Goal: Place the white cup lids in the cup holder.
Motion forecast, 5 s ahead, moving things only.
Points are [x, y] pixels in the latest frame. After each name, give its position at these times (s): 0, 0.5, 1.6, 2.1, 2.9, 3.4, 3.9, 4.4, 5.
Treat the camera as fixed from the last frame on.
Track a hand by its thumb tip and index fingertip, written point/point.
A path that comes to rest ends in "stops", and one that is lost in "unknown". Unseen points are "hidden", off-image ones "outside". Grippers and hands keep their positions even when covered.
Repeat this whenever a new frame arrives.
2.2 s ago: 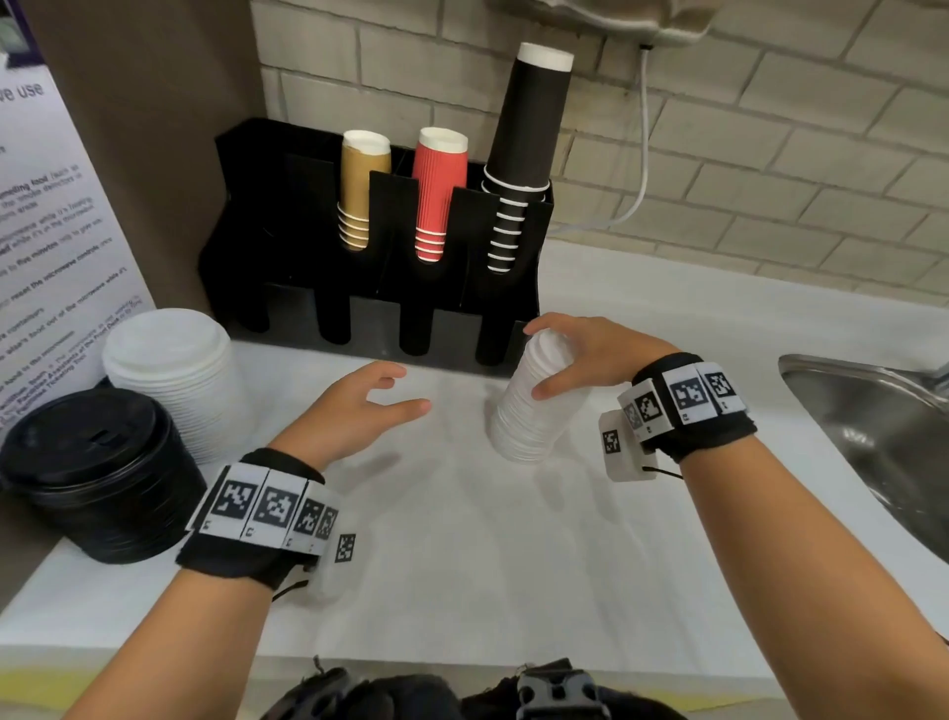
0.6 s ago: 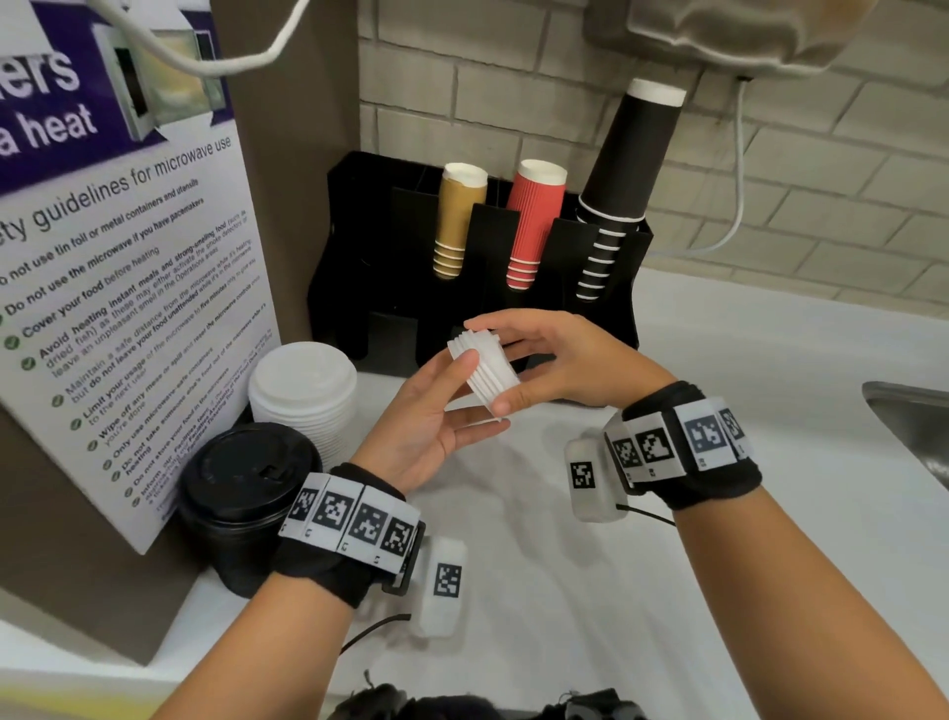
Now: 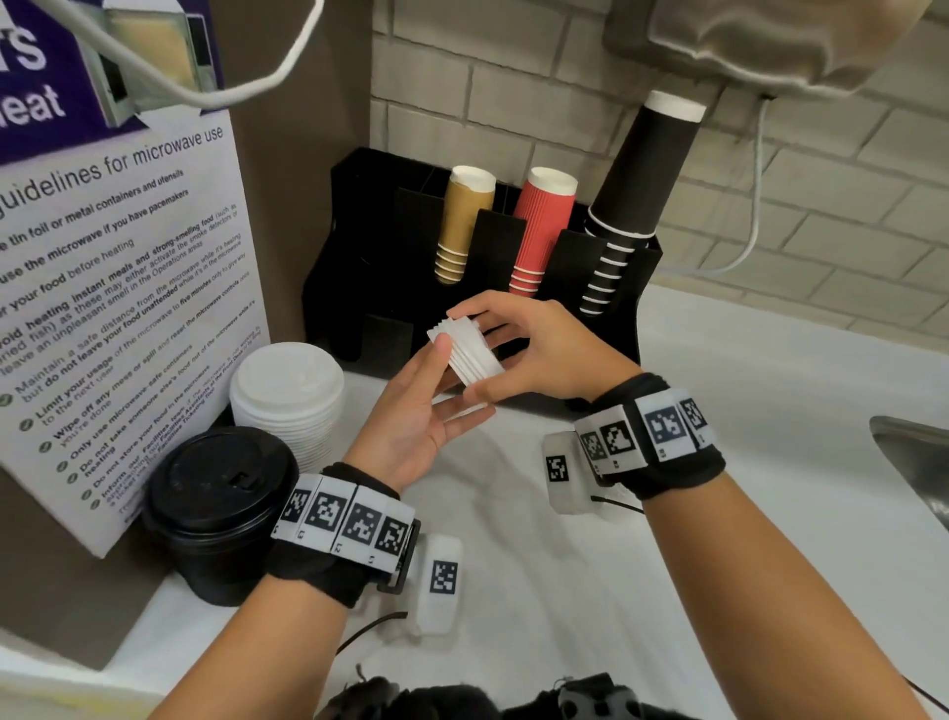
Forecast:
bunch of small white lids: [467, 352] [429, 295] [432, 351] [432, 351] [432, 351] [432, 351] [432, 351] [432, 351] hidden
bunch of small white lids: hidden hidden hidden [651, 430] [572, 401] [522, 392] [478, 283] [420, 319] [422, 350]
left hand: [443, 334]/[472, 328] [431, 382]/[436, 383] [435, 391]/[444, 393] [473, 401]/[482, 403] [553, 396]/[554, 360] [499, 386]/[514, 362] [433, 367]/[449, 364] [428, 392]/[441, 390] [427, 397]/[441, 396]
right hand: [466, 391]/[453, 313] [436, 334]/[442, 270] [460, 319]/[450, 304] [640, 486]/[614, 401] [550, 447]/[540, 362] [513, 433]/[500, 350] [458, 310]/[474, 250] [425, 335]/[425, 295] [429, 351]/[429, 338]

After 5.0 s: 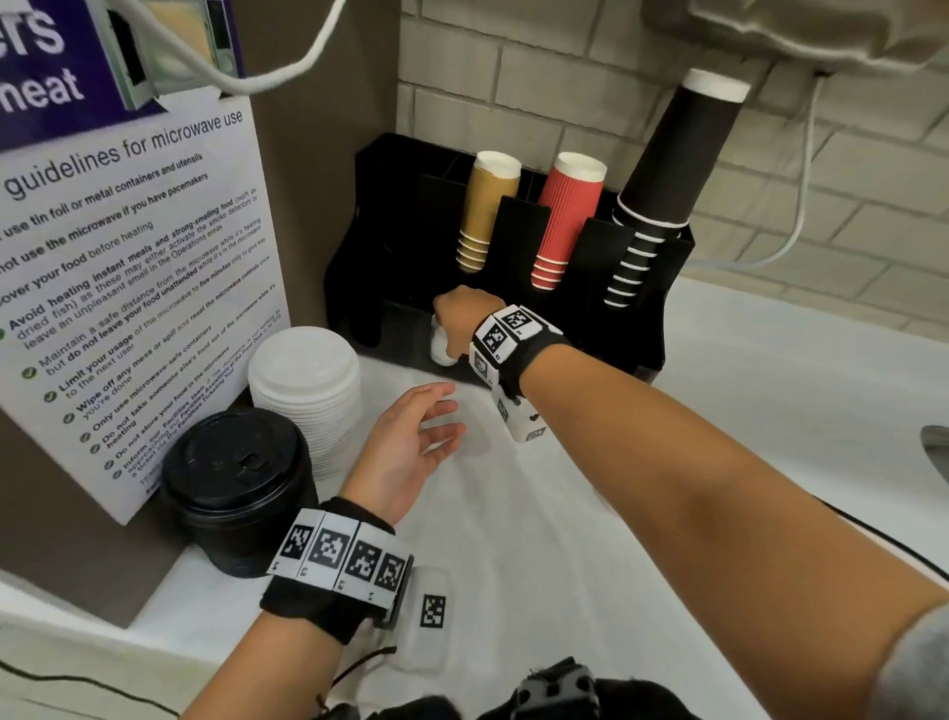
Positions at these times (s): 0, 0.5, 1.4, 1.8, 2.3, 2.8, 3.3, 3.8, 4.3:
bunch of small white lids: hidden hidden [664, 417] [550, 396] [532, 389] [500, 364] [441, 300] [441, 323] [439, 327]
left hand: [441, 386]/[456, 385] [442, 380]/[456, 379] [483, 393]/[495, 383] [578, 446]/[535, 336] [564, 448]/[514, 332] [533, 421]/[466, 313] [469, 398]/[466, 380] stops
right hand: [448, 340]/[449, 326] [510, 332]/[498, 306] [658, 455]/[638, 395] [539, 426]/[528, 356] [528, 413]/[515, 344] [488, 394]/[481, 327] [444, 332]/[440, 277] [449, 354]/[447, 308] [452, 358]/[440, 295]

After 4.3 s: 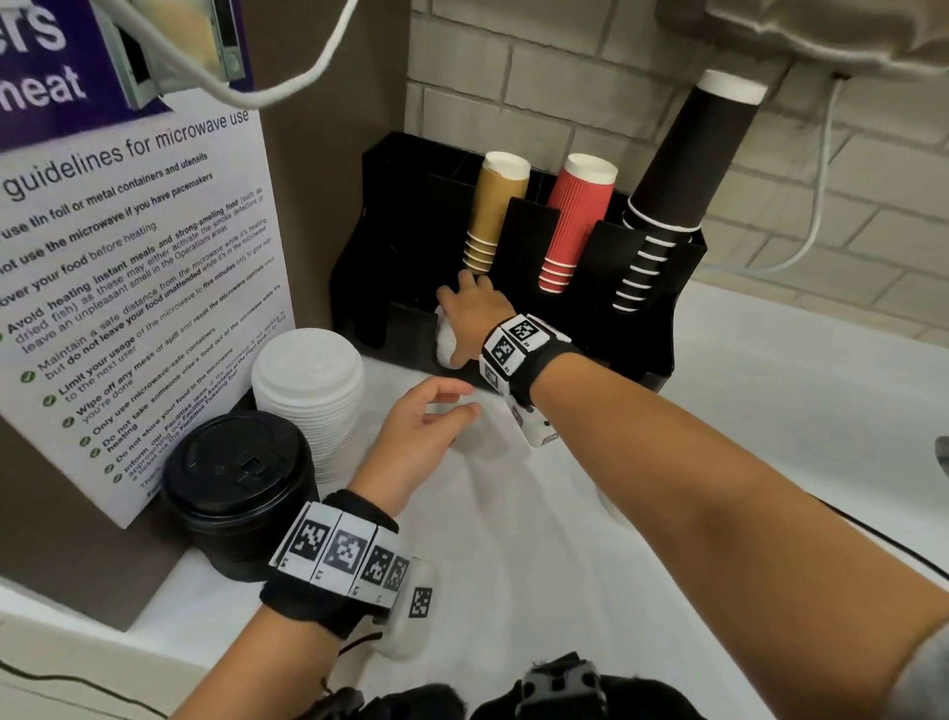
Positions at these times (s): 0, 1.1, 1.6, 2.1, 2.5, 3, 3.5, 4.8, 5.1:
bunch of small white lids: [445, 330] [466, 320] [466, 320] [466, 320] [466, 320] [466, 320] [466, 320] hidden hidden
bunch of small white lids: hidden [656, 456] [666, 441] [567, 416] [552, 414] [525, 390] [458, 287] [469, 309] [469, 309]
left hand: [473, 400]/[475, 385] [475, 410]/[483, 399] [529, 439]/[528, 413] [580, 462]/[549, 354] [570, 465]/[534, 353] [547, 439]/[502, 331] [497, 413]/[491, 391] [487, 412]/[489, 396] [498, 420]/[503, 403]
right hand: [457, 360]/[447, 297] [634, 496]/[619, 420] [650, 483]/[634, 410] [550, 435]/[547, 366] [551, 427]/[539, 363] [516, 414]/[514, 352] [457, 313]/[449, 265] [532, 327]/[540, 312] [629, 499]/[624, 425]

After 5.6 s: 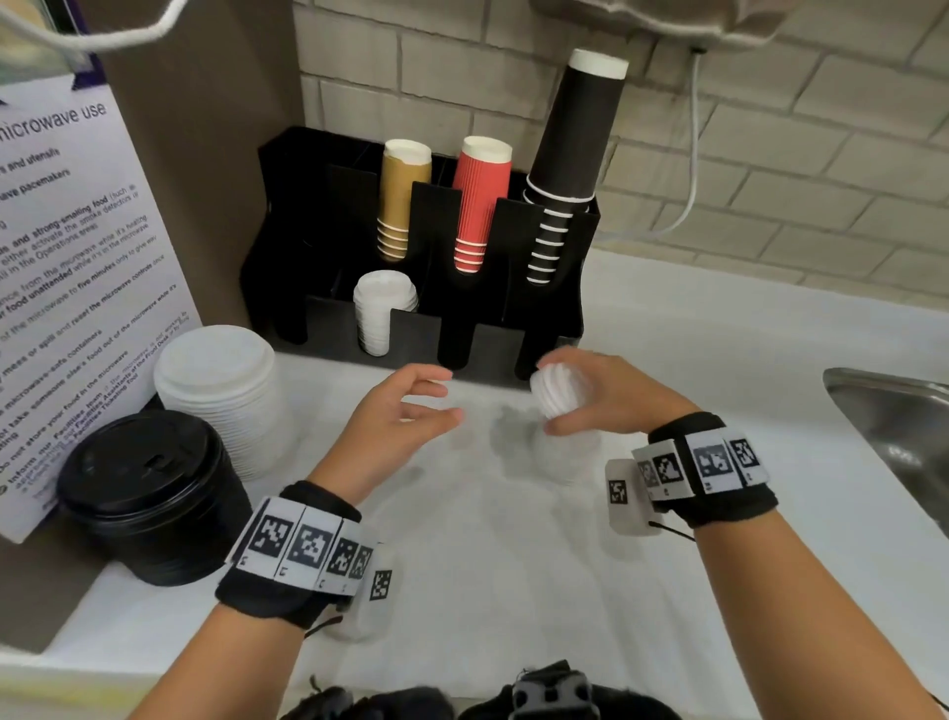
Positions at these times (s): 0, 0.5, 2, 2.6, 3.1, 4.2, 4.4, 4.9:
bunch of small white lids: [558, 390] [464, 370] [366, 265] [361, 287] [370, 277] stops
bunch of small white lids: hidden hidden hidden hidden [553, 430] [491, 382] [468, 375] [456, 375]
left hand: [464, 409]/[455, 370] [488, 420]/[455, 313] [382, 351]/[374, 329] [389, 356]/[383, 332] [391, 360]/[391, 338] [508, 444]/[477, 334] [494, 423]/[458, 317] [476, 427]/[437, 313]
right hand: [544, 428]/[536, 365] [458, 384]/[448, 322] [373, 292]/[355, 240] [379, 310]/[373, 280] [375, 300]/[376, 253] [481, 422]/[478, 353] [467, 405]/[456, 335] [459, 401]/[445, 330]

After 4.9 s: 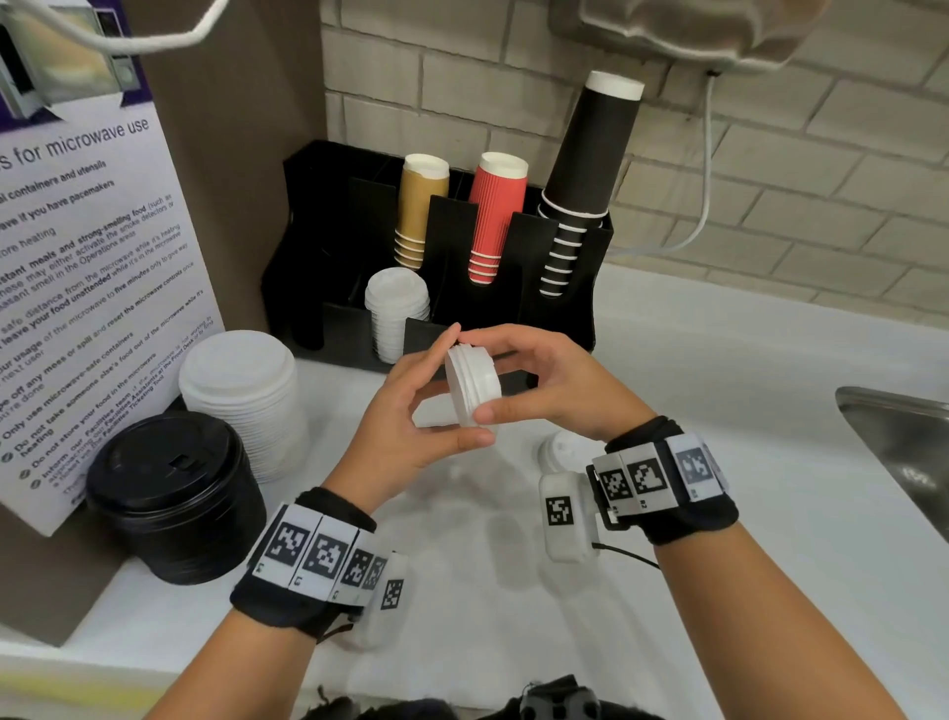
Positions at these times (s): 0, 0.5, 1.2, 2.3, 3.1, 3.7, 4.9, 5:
bunch of small white lids: [473, 384] [463, 376] [405, 251] [375, 290] [386, 287] stops
bunch of small white lids: [568, 454] [568, 454] [568, 454] [568, 454] [555, 453] [487, 386] [397, 245] [380, 256]
left hand: [491, 435]/[455, 323] [484, 428]/[445, 320] [414, 380]/[406, 356] [401, 377]/[400, 358] [442, 404]/[450, 387] [493, 445]/[474, 338] [430, 403]/[423, 379] [427, 403]/[421, 380]
right hand: [475, 409]/[461, 340] [465, 403]/[457, 336] [396, 277]/[406, 227] [382, 338]/[385, 264] [548, 492]/[546, 430] [467, 412]/[473, 351] [388, 279]/[393, 218] [384, 291]/[376, 233]

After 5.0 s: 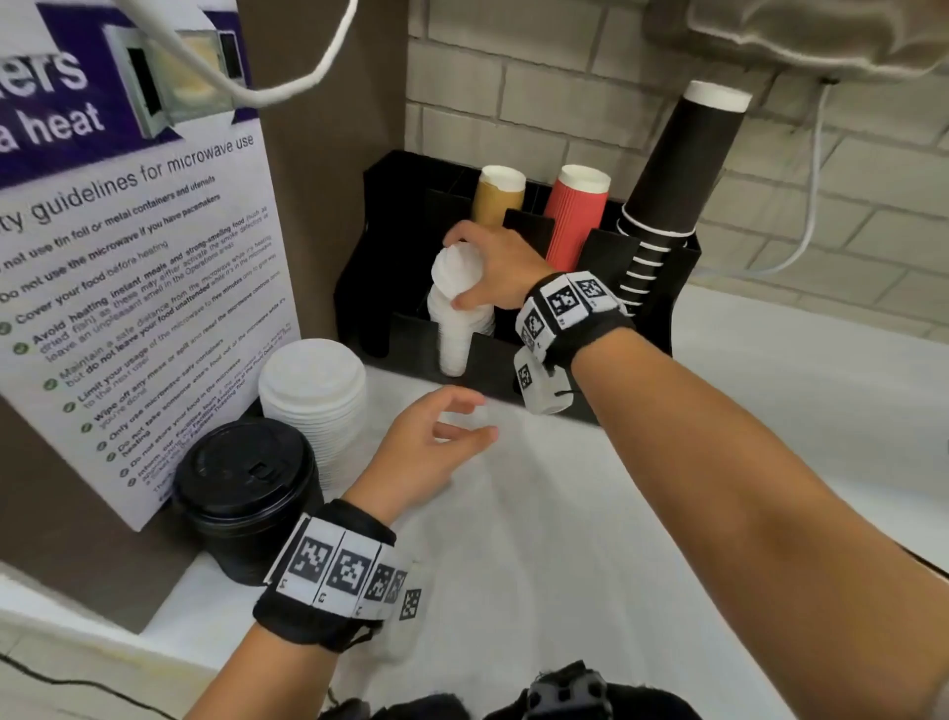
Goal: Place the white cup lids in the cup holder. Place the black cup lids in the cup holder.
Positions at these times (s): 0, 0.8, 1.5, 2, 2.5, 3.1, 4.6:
bunch of small white lids: [457, 272] [446, 288] [441, 294] [455, 290] stops
stack of black lids: [246, 497] [246, 497] [246, 497] [246, 497] [246, 497] [270, 536] [434, 402]
left hand: [495, 426]/[489, 401] [499, 420]/[495, 398] [501, 419]/[498, 396] [519, 410]/[516, 381] [559, 384]/[557, 351] [333, 497]/[265, 443] [375, 302]/[402, 293]
right hand: [454, 306]/[450, 245] [456, 321]/[451, 266] [446, 313]/[444, 284] [455, 326]/[464, 263] [480, 322]/[477, 263] [396, 538]/[369, 524] [431, 379]/[435, 305]

